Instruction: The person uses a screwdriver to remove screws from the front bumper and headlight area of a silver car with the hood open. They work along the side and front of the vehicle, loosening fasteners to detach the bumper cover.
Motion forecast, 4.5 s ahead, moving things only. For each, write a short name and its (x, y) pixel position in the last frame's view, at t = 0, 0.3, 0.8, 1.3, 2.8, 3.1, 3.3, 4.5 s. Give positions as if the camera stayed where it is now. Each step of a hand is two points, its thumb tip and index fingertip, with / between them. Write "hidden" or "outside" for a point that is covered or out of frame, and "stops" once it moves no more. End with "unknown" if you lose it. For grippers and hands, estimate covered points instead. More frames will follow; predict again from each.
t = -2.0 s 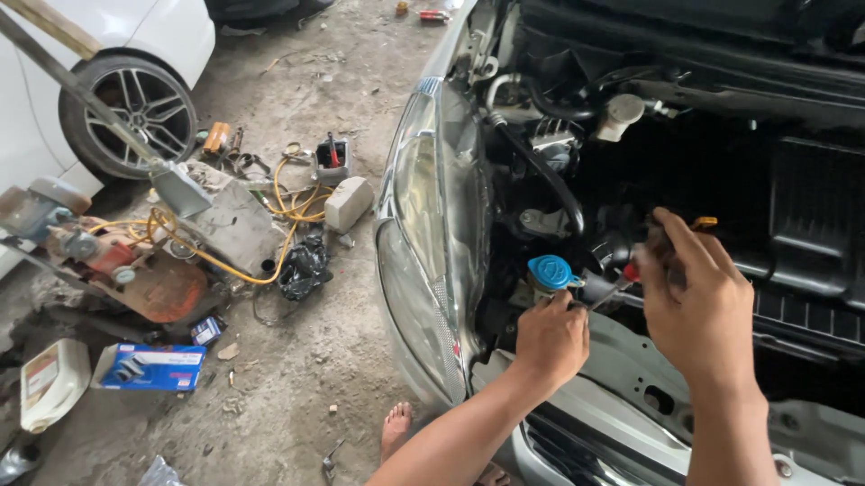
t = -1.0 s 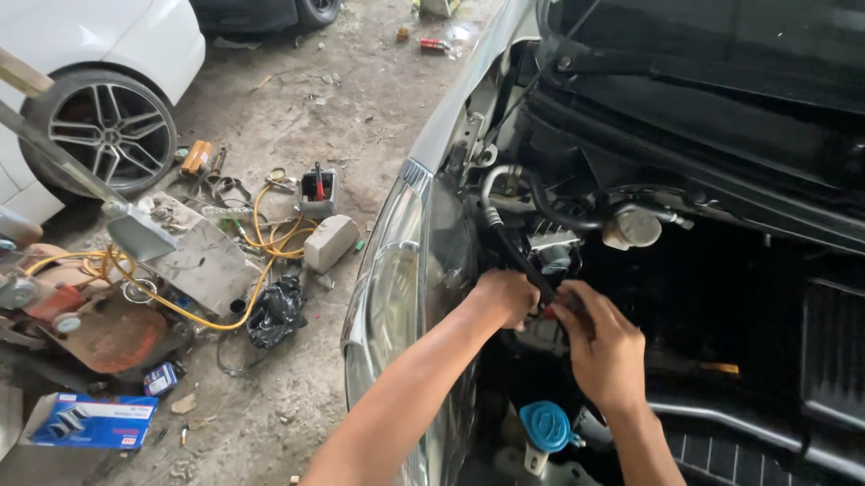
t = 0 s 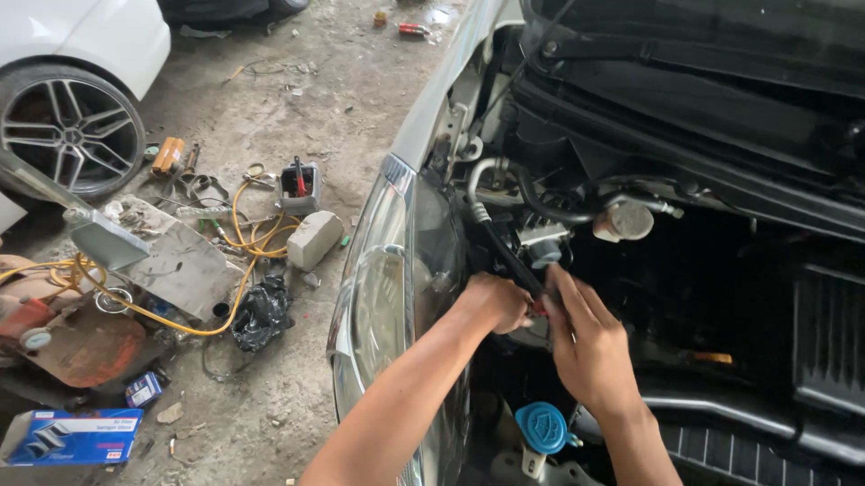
red and black handled screwdriver: (539, 308) (528, 302) (533, 310) (532, 307) (541, 312) (543, 313) (546, 316) (503, 232)
left hand: (534, 323)/(527, 305) (523, 315)/(517, 308) (526, 315)/(516, 309) (524, 314)/(512, 308) (527, 317)/(515, 310) (523, 318)/(513, 310) (525, 319)/(513, 313) (488, 210)/(505, 189)
right hand: (550, 305)/(551, 269) (537, 294)/(532, 265) (542, 299)/(535, 269) (545, 297)/(541, 270) (544, 309)/(550, 276) (534, 317)/(549, 289) (540, 314)/(557, 291) (503, 258)/(492, 244)

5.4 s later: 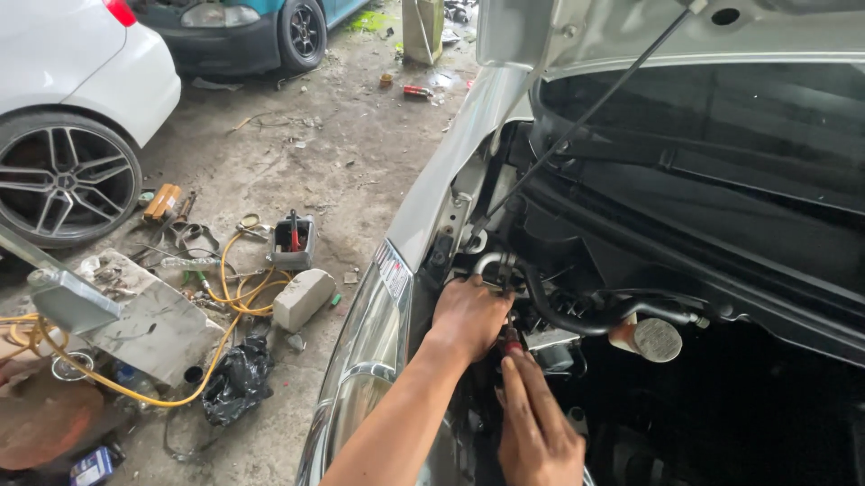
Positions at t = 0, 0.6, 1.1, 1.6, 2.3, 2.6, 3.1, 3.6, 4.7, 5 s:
red and black handled screwdriver: (511, 343) (517, 347) (508, 343) (509, 345) (513, 343) (516, 344) (510, 342) (512, 342) (676, 432) (670, 428)
left hand: (502, 315)/(503, 307) (491, 314)/(510, 296) (492, 320)/(510, 300) (501, 317)/(514, 302) (499, 312)/(519, 300) (496, 315)/(522, 297) (497, 314)/(521, 298) (500, 320)/(522, 294) (627, 439)/(621, 436) (620, 436)/(615, 434)
right hand: (510, 387)/(509, 358) (495, 369)/(531, 362) (489, 383)/(514, 362) (488, 380)/(507, 363) (500, 381)/(518, 360) (495, 379)/(527, 364) (495, 382)/(515, 363) (503, 382)/(524, 355) (718, 438)/(721, 407) (710, 435)/(716, 404)

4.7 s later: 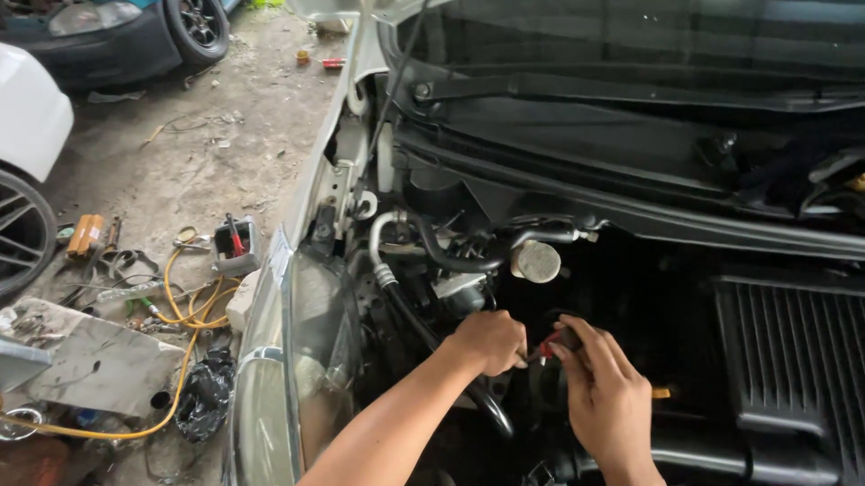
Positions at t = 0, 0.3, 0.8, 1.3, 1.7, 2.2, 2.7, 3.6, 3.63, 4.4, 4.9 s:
red and black handled screwdriver: (549, 347) (545, 345) (539, 346) (532, 348) (536, 349) (539, 345) (537, 349) (528, 345) (529, 345) (511, 341) (584, 359)
left hand: (523, 362)/(520, 361) (518, 362)/(517, 361) (514, 363)/(509, 362) (515, 360)/(512, 358) (516, 361)/(515, 360) (505, 362)/(510, 353) (519, 363)/(514, 353) (522, 379)/(511, 360) (521, 378)/(515, 363) (513, 366)/(505, 359) (548, 366)/(528, 368)
right hand: (561, 344)/(561, 316) (558, 343)/(559, 314) (541, 343)/(550, 317) (544, 343)/(543, 315) (543, 343)/(546, 316) (552, 345)/(549, 309) (548, 346)/(550, 317) (542, 354)/(545, 315) (541, 353)/(543, 315) (526, 360)/(523, 318) (611, 377)/(625, 330)

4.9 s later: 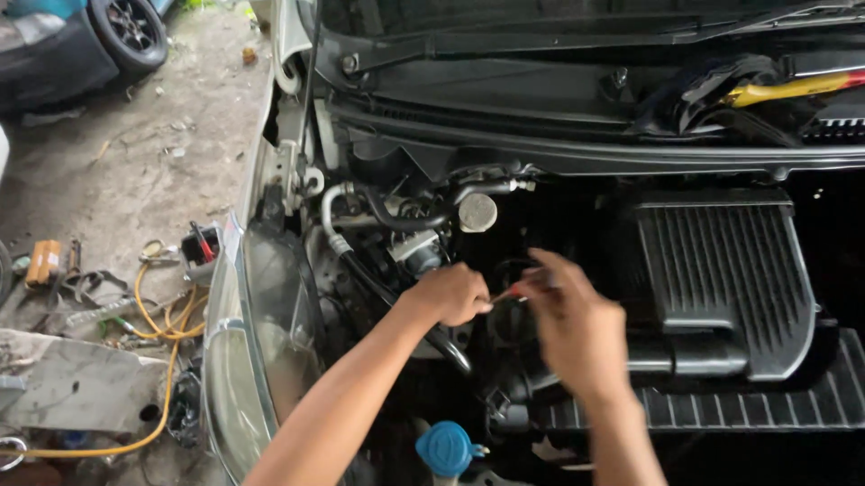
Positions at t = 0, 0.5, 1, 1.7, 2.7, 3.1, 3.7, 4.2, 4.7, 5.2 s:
red and black handled screwdriver: (518, 289) (748, 303) (693, 300) (696, 301) (702, 305) (692, 305) (688, 311) (687, 309) (698, 306) (696, 307)
left hand: (496, 306)/(480, 312) (665, 318)/(659, 314) (646, 316)/(644, 315) (654, 317)/(653, 317) (649, 318)/(653, 319) (652, 317)/(652, 316) (649, 321)/(647, 316) (650, 320)/(646, 313) stops
right hand: (529, 292)/(535, 249) (808, 312)/(844, 275) (736, 308)/(748, 272) (749, 308)/(751, 276) (743, 299)/(752, 277) (740, 303)/(742, 277) (723, 303)/(731, 284) (729, 298)/(739, 272) (746, 296)/(742, 266) (735, 309)/(747, 281)

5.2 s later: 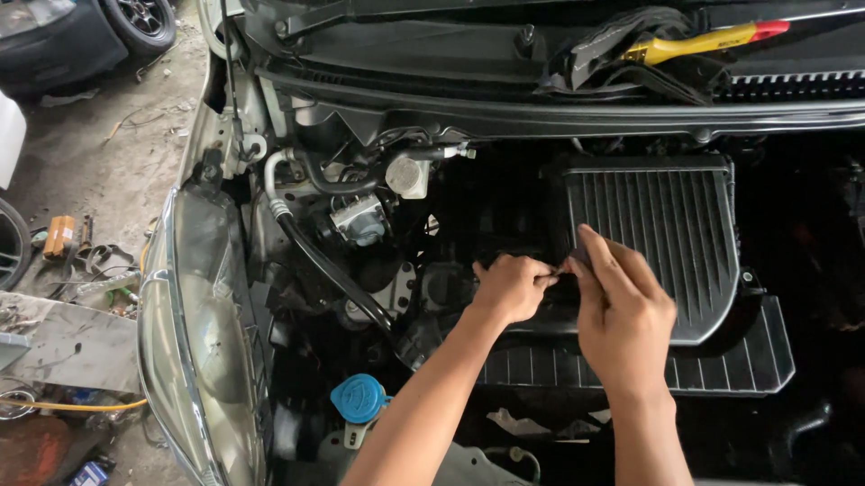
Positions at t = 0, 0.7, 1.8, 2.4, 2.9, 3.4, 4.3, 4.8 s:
red and black handled screwdriver: (570, 265) (602, 301) outside outside outside outside outside outside
left hand: (551, 278)/(554, 274) (558, 290)/(561, 283) outside outside outside outside outside outside
right hand: (576, 259)/(582, 230) (625, 340)/(632, 308) outside outside outside outside outside outside

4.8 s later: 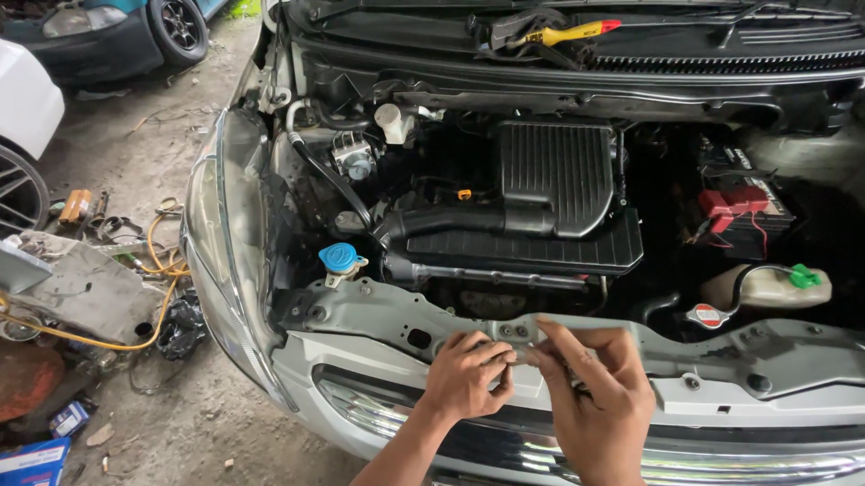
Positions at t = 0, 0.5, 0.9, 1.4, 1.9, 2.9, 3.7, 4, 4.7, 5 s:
red and black handled screwdriver: (539, 355) (559, 342) (546, 316) (531, 295) (530, 283) (529, 294) (561, 307) (559, 307) (546, 294) (547, 295)
left hand: (506, 369)/(512, 355) (514, 352)/(514, 337) (509, 327)/(507, 325) (509, 324)/(507, 324) (508, 324)/(506, 321) (507, 324)/(504, 326) (524, 328)/(524, 319) (524, 330)/(525, 328) (518, 330)/(520, 333) (516, 331)/(522, 332)
right hand: (536, 348)/(546, 317) (572, 332)/(586, 307) (556, 309)/(562, 283) (536, 284)/(542, 248) (538, 265)/(537, 235) (535, 282)/(538, 249) (579, 293)/(583, 268) (573, 297)/(579, 268) (559, 284)/(561, 250) (556, 282)/(563, 248)

